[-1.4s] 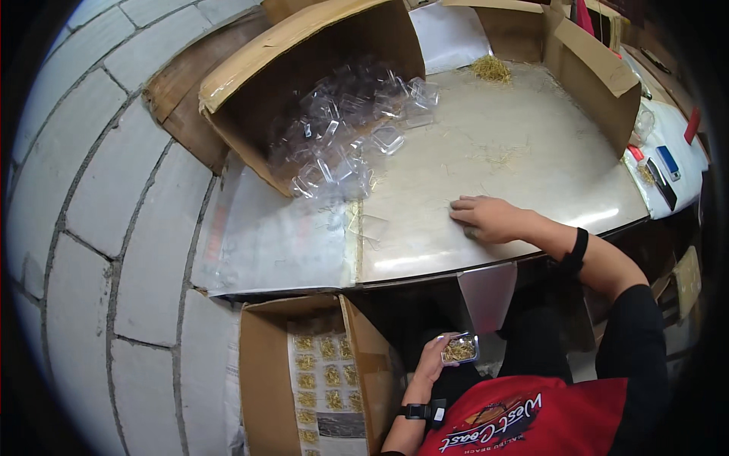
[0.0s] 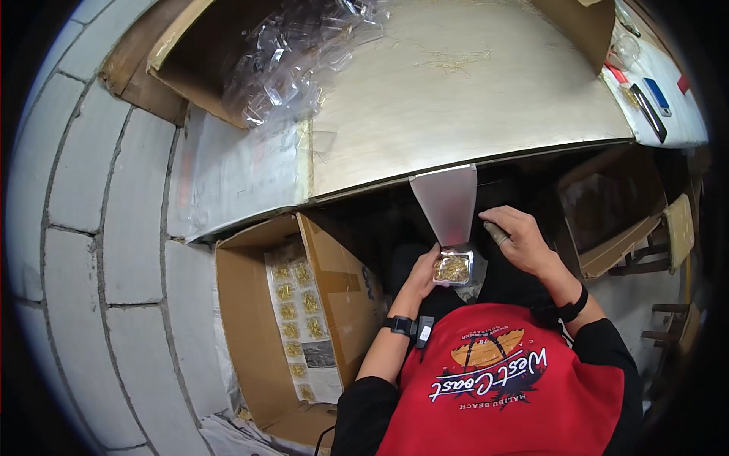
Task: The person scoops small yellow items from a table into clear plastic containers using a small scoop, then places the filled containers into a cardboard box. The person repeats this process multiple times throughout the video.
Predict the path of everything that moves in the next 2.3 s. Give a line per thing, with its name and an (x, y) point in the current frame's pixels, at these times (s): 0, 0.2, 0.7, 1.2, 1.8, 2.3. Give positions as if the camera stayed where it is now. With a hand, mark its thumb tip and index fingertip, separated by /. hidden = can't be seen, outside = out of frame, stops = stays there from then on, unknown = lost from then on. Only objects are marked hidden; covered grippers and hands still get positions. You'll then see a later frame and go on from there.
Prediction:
small clear plastic container of gold pins: (453, 268) (444, 272) (441, 261) (444, 251) (418, 237) (260, 313)
left hand: (438, 243)/(455, 252) (437, 252)/(448, 255) (429, 236)/(445, 236) (433, 232)/(442, 226) (383, 220)/(410, 217) (236, 311)/(249, 302)
right hand: (492, 232)/(484, 214) (490, 247)/(481, 233) (457, 268)/(444, 248) (465, 264)/(459, 236) (480, 235)/(477, 204) (463, 203)/(452, 183)

